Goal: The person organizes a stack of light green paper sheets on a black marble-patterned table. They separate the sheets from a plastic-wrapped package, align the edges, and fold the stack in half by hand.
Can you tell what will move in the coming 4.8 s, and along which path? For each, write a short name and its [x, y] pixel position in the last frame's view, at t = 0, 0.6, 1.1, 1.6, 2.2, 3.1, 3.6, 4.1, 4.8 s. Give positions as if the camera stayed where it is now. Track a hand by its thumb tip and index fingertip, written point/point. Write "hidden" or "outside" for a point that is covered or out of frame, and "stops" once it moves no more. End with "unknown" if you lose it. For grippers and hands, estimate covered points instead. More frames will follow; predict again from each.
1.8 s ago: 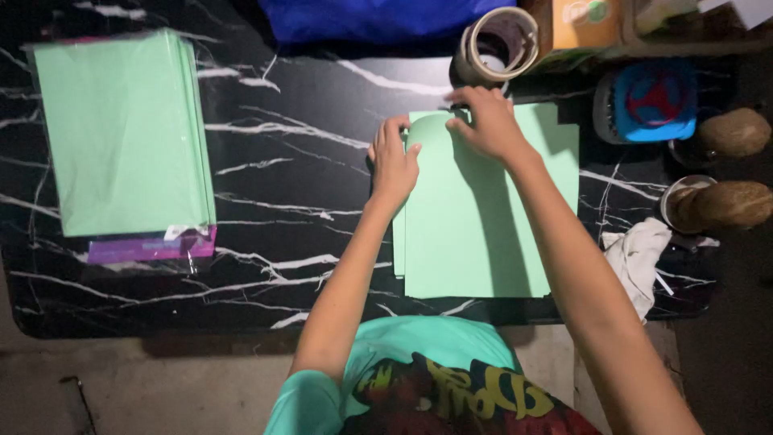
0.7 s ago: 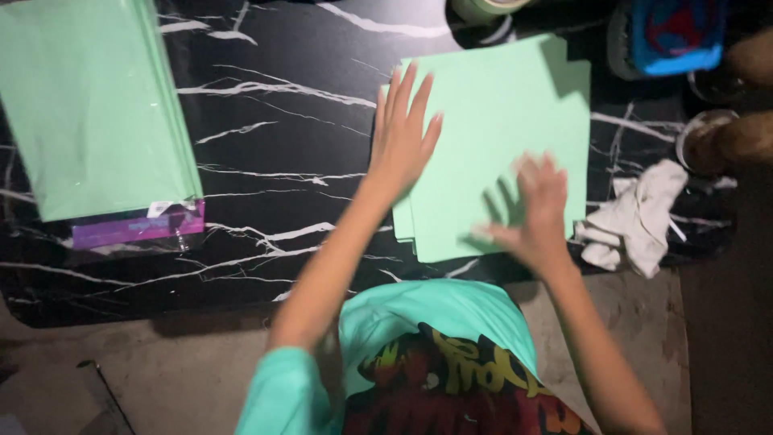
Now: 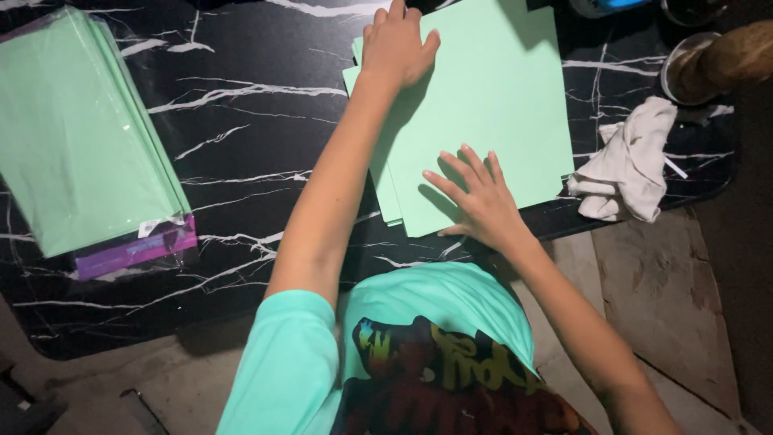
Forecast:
left hand: [434, 39]/[413, 21] [428, 44]/[410, 14] [442, 42]/[423, 9] [396, 124]/[349, 116] [386, 110]/[360, 106] [365, 1]/[327, 26] outside/[327, 23] outside/[325, 23] [375, 211]/[390, 219]
right hand: [446, 239]/[426, 176] [451, 253]/[438, 180] [522, 222]/[529, 154] [544, 112]/[561, 95] [554, 97]/[554, 86] [501, 3]/outside outside/[522, 2] outside/[521, 3] [561, 165]/[570, 188]

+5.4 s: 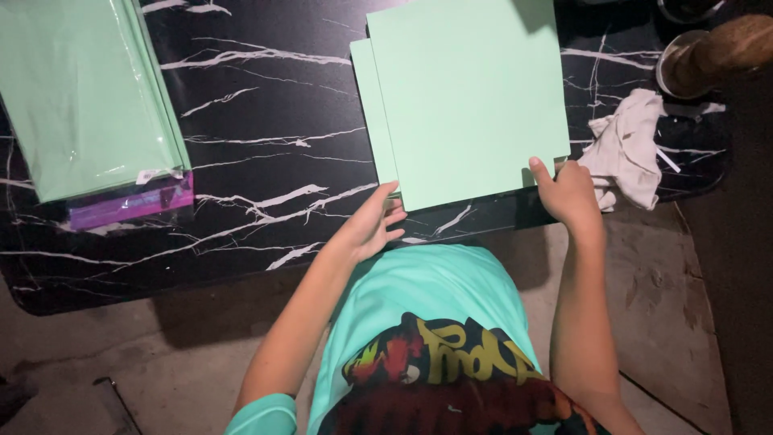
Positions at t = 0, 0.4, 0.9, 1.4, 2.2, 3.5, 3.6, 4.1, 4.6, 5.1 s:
crisscrossed stack of light green paper: [464, 97] [464, 96] [464, 95] [465, 91] [462, 94] [462, 95] [436, 111] stops
left hand: [394, 183]/[397, 202] [412, 192]/[405, 197] [424, 195]/[414, 203] [425, 196]/[422, 207] [382, 102]/[368, 121] [373, 108]/[376, 120] [353, 120]/[364, 127] [337, 204]/[369, 203] [314, 210]/[340, 215] [154, 157]/[169, 140]
right hand: [531, 160]/[551, 184] [532, 166]/[554, 181] [527, 170]/[555, 175] [525, 174]/[559, 176] [559, 62]/[562, 72] [568, 78]/[574, 71] [580, 98]/[599, 81] [518, 205]/[539, 187] [431, 275]/[447, 261] [389, 199]/[425, 183]

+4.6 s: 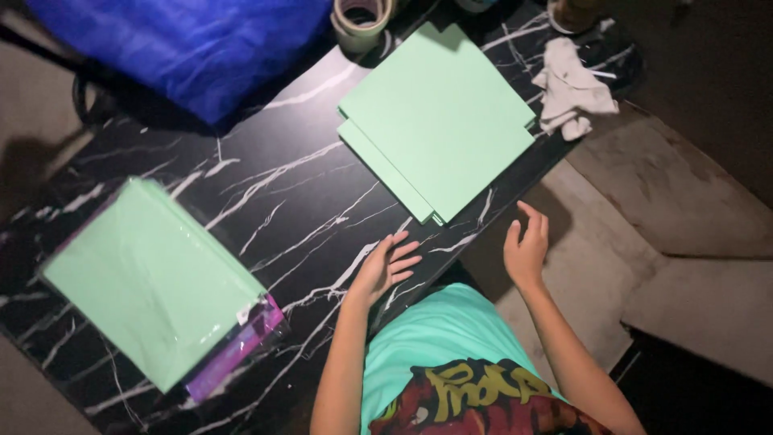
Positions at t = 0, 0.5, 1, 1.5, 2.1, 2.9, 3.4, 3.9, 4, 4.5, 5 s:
plastic-wrapped pack of green paper: [157, 288] [157, 288] [151, 276] [171, 256] [164, 246] [152, 260] [130, 278] stops
bunch of light green sheets: hidden hidden hidden hidden hidden hidden [163, 261] [176, 273] [189, 293] [280, 326] [331, 186]
left hand: [388, 237]/[407, 233] [257, 254]/[258, 237] [215, 284]/[175, 272] [156, 341]/[124, 344] [189, 322]/[181, 312] [187, 338]/[181, 336] [226, 329]/[203, 330] [219, 350]/[217, 342] [233, 377]/[232, 367] [198, 407]/[186, 400] [257, 350]/[221, 338]
right hand: [517, 222]/[521, 203] [450, 183]/[472, 152] [432, 154]/[448, 130] [290, 299]/[260, 258] [282, 238]/[267, 222] [283, 254]/[263, 229] [329, 293]/[323, 245] [355, 280]/[334, 253] [362, 275]/[341, 252] [333, 285]/[317, 291] [355, 168]/[369, 168]

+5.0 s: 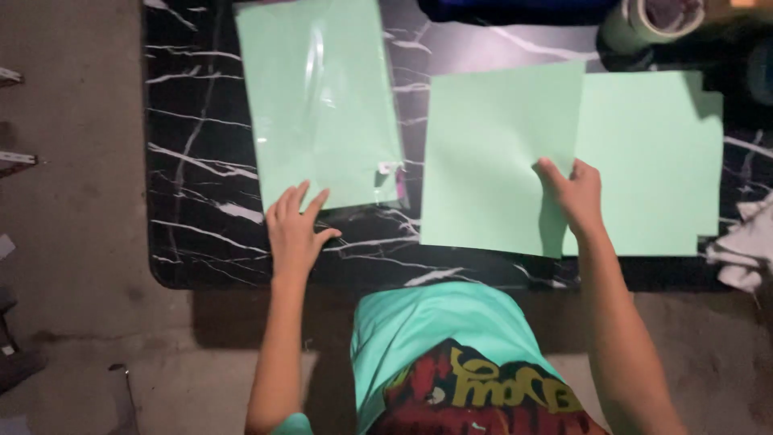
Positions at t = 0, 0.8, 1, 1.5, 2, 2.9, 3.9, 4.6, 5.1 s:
bunch of light green sheets: [499, 160] [486, 173] [478, 179] [487, 188] [494, 189] [499, 189] [472, 187] [496, 183] [500, 182]
light green paper sheet: [326, 118] [349, 291] [454, 206] [481, 191] hidden hidden hidden hidden hidden
light green paper sheet: hidden hidden hidden hidden hidden [322, 96] [450, 197] hidden hidden
left hand: [336, 230]/[322, 198] [336, 377]/[332, 365] [401, 269]/[410, 260] [457, 104]/[456, 96] [304, 194]/[297, 181] [300, 172]/[300, 171] [446, 113]/[449, 98] [309, 181]/[295, 162] [320, 188]/[325, 166]
right hand: [538, 164]/[542, 173] [523, 185]/[533, 167] [523, 192]/[557, 147] [587, 170]/[549, 177] [534, 186]/[570, 159] [540, 197]/[545, 186] [547, 174]/[527, 178] [544, 191]/[541, 182] [548, 193]/[547, 185]

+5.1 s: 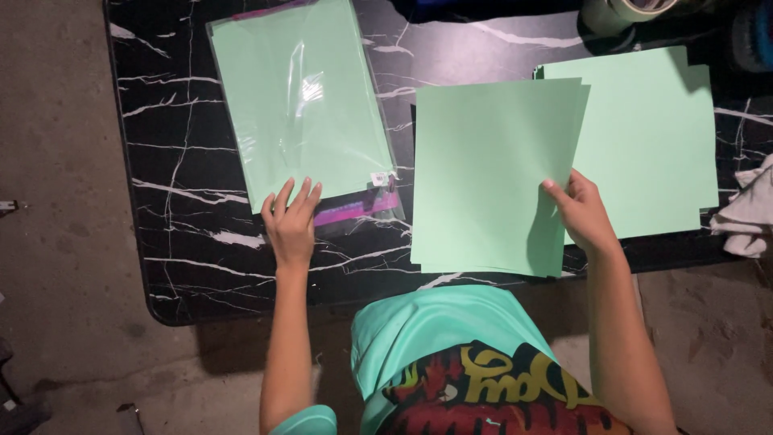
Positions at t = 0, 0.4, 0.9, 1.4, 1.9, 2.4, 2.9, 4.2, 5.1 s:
bunch of light green sheets: [495, 176] [494, 176] [492, 175] [483, 169] [475, 188] [485, 183] [489, 187] [480, 190] [477, 189]
light green paper sheet: hidden [303, 110] [311, 134] [491, 259] [478, 190] hidden hidden hidden hidden
left hand: [316, 205]/[318, 182] [314, 198]/[314, 194] [313, 226]/[314, 212] [447, 252]/[466, 251] [448, 126]/[448, 93] [319, 204]/[315, 180] [300, 205]/[300, 205] [288, 178]/[289, 167] [334, 256]/[324, 252]
right hand: [544, 182]/[542, 173] [543, 180]/[539, 170] [540, 179]/[535, 167] [531, 189]/[529, 176] [517, 187]/[524, 169] [535, 178]/[541, 163] [535, 183]/[541, 167] [530, 190]/[538, 176] [527, 188]/[534, 172]

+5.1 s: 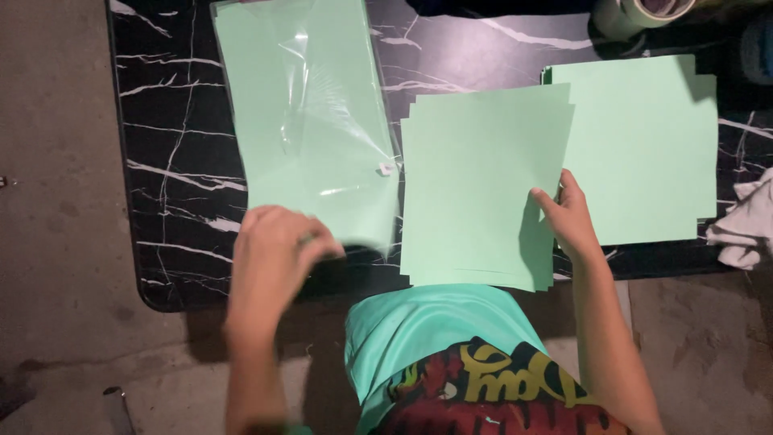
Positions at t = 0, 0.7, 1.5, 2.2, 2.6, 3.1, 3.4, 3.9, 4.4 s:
light green paper sheet: [319, 157] [474, 206] hidden hidden hidden hidden hidden hidden hidden
light green paper sheet: hidden hidden hidden [303, 87] [306, 107] [313, 229] [473, 200] [465, 189] hidden
left hand: [340, 249]/[330, 244] [464, 114]/[454, 105] [330, 191]/[329, 168] [300, 186]/[297, 163] [299, 195]/[299, 181] [312, 280]/[349, 245] [440, 96]/[440, 82] [384, 128]/[390, 92] [310, 189]/[305, 163]
right hand: [533, 189]/[541, 173] [568, 176]/[536, 169] [530, 190]/[536, 164] [534, 193]/[541, 173] [535, 191]/[542, 172] [527, 191]/[532, 169] [528, 190]/[528, 175] [527, 192]/[534, 170] [530, 186]/[531, 172]

